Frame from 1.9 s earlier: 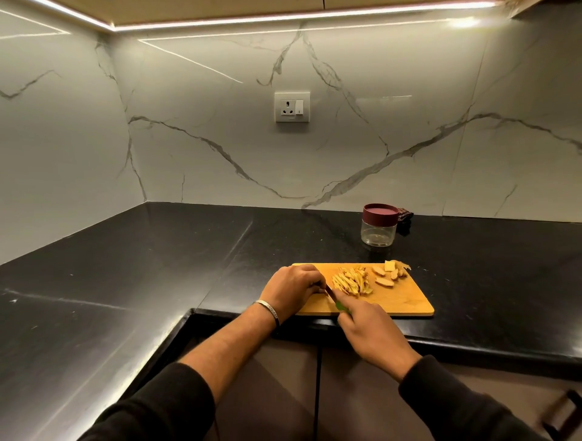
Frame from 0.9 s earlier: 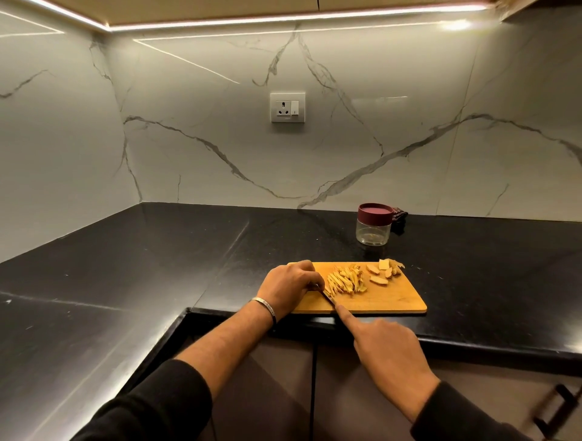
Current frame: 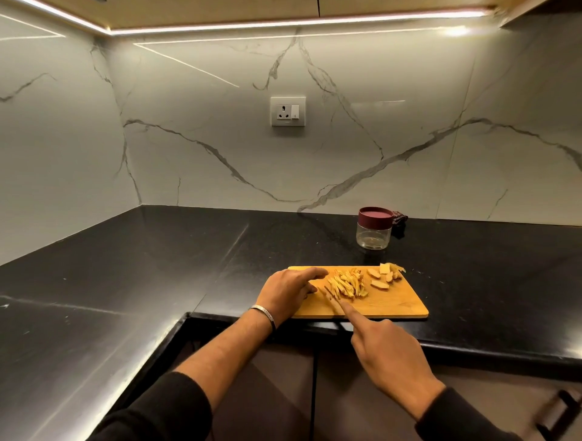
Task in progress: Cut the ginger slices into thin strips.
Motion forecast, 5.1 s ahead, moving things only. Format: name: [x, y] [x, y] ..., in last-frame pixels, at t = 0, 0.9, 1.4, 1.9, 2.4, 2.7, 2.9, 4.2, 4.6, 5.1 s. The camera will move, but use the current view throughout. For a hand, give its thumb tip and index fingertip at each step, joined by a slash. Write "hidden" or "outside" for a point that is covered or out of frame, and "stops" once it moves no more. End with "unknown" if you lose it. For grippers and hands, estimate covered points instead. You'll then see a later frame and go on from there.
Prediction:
green-handled knife: [335, 303] [337, 294] [346, 302] [357, 312] [357, 307] [344, 299] [341, 297] [342, 303] [343, 304] [345, 299]
ginger slice: [380, 285] [380, 285] [380, 285] [385, 284] [358, 275] [341, 270] [320, 287] [323, 298] stops
left hand: [315, 286]/[326, 268] [307, 281]/[313, 275] [349, 269]/[346, 266] [389, 283]/[387, 277] [387, 264]/[392, 262] [336, 256]/[343, 259] [320, 272]/[323, 273] [324, 294]/[327, 290] stops
right hand: [351, 319]/[345, 283] [348, 307]/[342, 275] [351, 311]/[342, 281] [354, 311]/[352, 312] [354, 311]/[347, 300] [352, 310]/[344, 281] [352, 308]/[342, 277] [346, 310]/[342, 279] [346, 311]/[342, 279] [347, 303]/[344, 280]

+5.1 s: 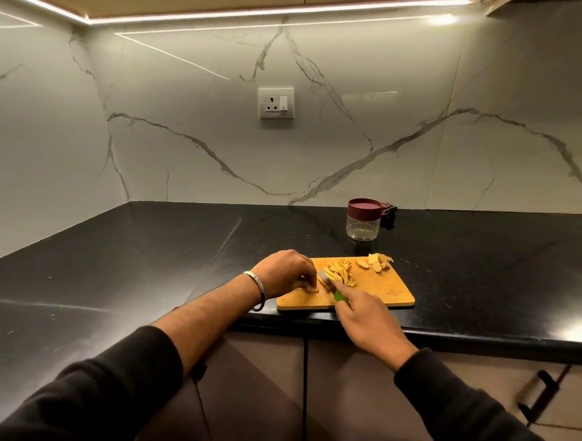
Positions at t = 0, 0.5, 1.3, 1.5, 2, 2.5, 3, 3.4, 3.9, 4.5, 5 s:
green-handled knife: [333, 289] [328, 293] [325, 296] [324, 296] [323, 292] [318, 292] [322, 296] [319, 295] [322, 289] [321, 294] [322, 297]
left hand: [312, 284]/[316, 284] [315, 284]/[319, 282] [311, 283]/[315, 281] [311, 283]/[320, 280] [312, 283]/[315, 284] [312, 283]/[317, 282] [310, 283]/[314, 283] [312, 281]/[325, 277] [313, 282]/[318, 281] stops
right hand: [335, 293]/[332, 271] [325, 294]/[321, 269] [347, 314]/[331, 277] [348, 314]/[331, 278] [331, 304]/[326, 272] [320, 301]/[316, 270] [344, 314]/[328, 279] [340, 315]/[325, 281] [328, 301]/[321, 273] [322, 301]/[317, 271] [346, 317]/[330, 279]

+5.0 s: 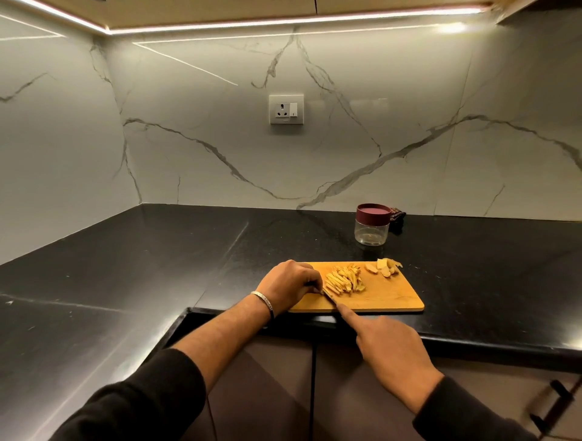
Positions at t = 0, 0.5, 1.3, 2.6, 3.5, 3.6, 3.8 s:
left hand: [320, 287]/[323, 285] [321, 283]/[328, 280] [319, 281]/[320, 273] [320, 284]/[323, 283] [316, 282]/[315, 278] [317, 281]/[316, 277] [320, 282]/[325, 280]
right hand: [355, 321]/[340, 283] [351, 320]/[338, 284] [338, 302]/[326, 275] [346, 310]/[335, 281] [345, 313]/[335, 279] [351, 320]/[340, 283] [356, 325]/[340, 287]

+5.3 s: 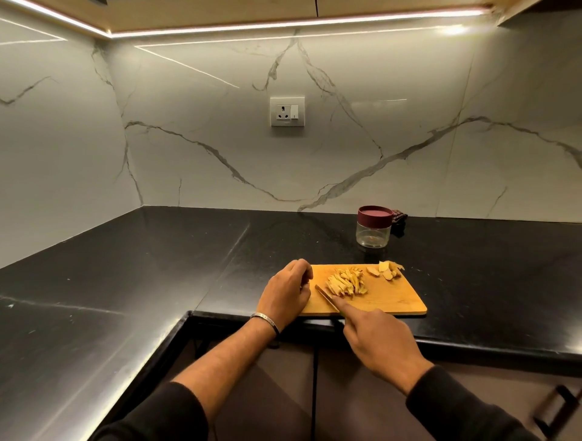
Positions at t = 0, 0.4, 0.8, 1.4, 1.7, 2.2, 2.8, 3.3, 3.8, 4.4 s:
green-handled knife: [329, 300] [346, 303] [348, 303] [348, 304] [348, 303] [343, 300] [342, 298] [341, 299] [336, 303] [337, 303]
ginger slice: [373, 271] [373, 271] [376, 268] [372, 264] [352, 253] [324, 290] [320, 294] [324, 295] stops
left hand: [306, 282]/[310, 278] [343, 266]/[342, 263] [381, 270]/[374, 262] [374, 256]/[371, 259] [346, 242]/[350, 243] [323, 277]/[322, 277] [330, 293]/[325, 290] [330, 296]/[326, 293] [330, 291]/[330, 288] [329, 292]/[334, 287]
right hand: [341, 312]/[334, 279] [350, 305]/[340, 275] [353, 305]/[343, 285] [353, 304]/[343, 281] [351, 305]/[343, 275] [352, 303]/[344, 275] [352, 304]/[344, 275] [346, 305]/[338, 278] [336, 305]/[329, 278] [360, 320]/[344, 282]

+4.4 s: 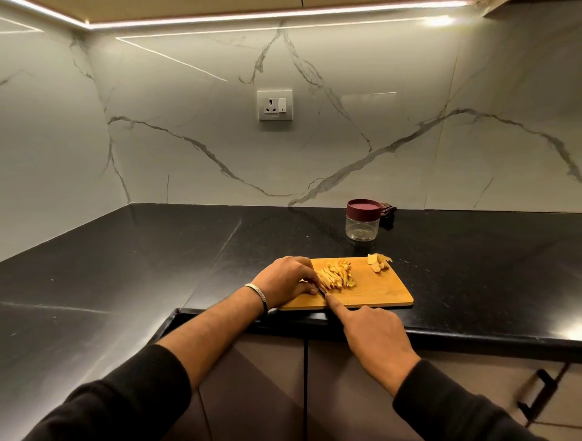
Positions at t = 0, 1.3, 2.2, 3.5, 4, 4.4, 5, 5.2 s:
left hand: [317, 286]/[322, 280] [314, 285]/[314, 282] [312, 285]/[314, 274] [311, 285]/[311, 283] [312, 283]/[319, 275] [311, 284]/[313, 281] stops
right hand: [347, 312]/[331, 275] [326, 304]/[320, 275] [338, 308]/[328, 280] [336, 310]/[324, 275] [337, 311]/[325, 276] [329, 304]/[322, 276] [320, 300]/[313, 273] [323, 306]/[316, 274]

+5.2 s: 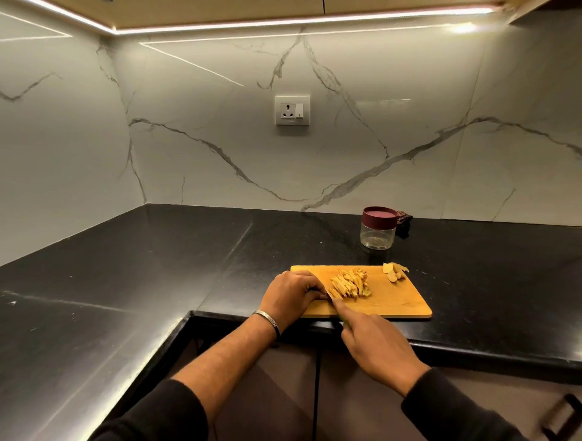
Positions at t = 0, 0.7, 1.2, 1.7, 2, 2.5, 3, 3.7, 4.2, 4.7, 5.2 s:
right hand: [340, 316]/[333, 282] [350, 324]/[340, 286] [337, 312]/[331, 282] [335, 310]/[328, 281] [345, 326]/[336, 287] [357, 328]/[340, 289] [348, 316]/[338, 284] [335, 311]/[331, 281] [333, 313]/[329, 282] [345, 335]/[333, 293] [348, 338]/[336, 295]

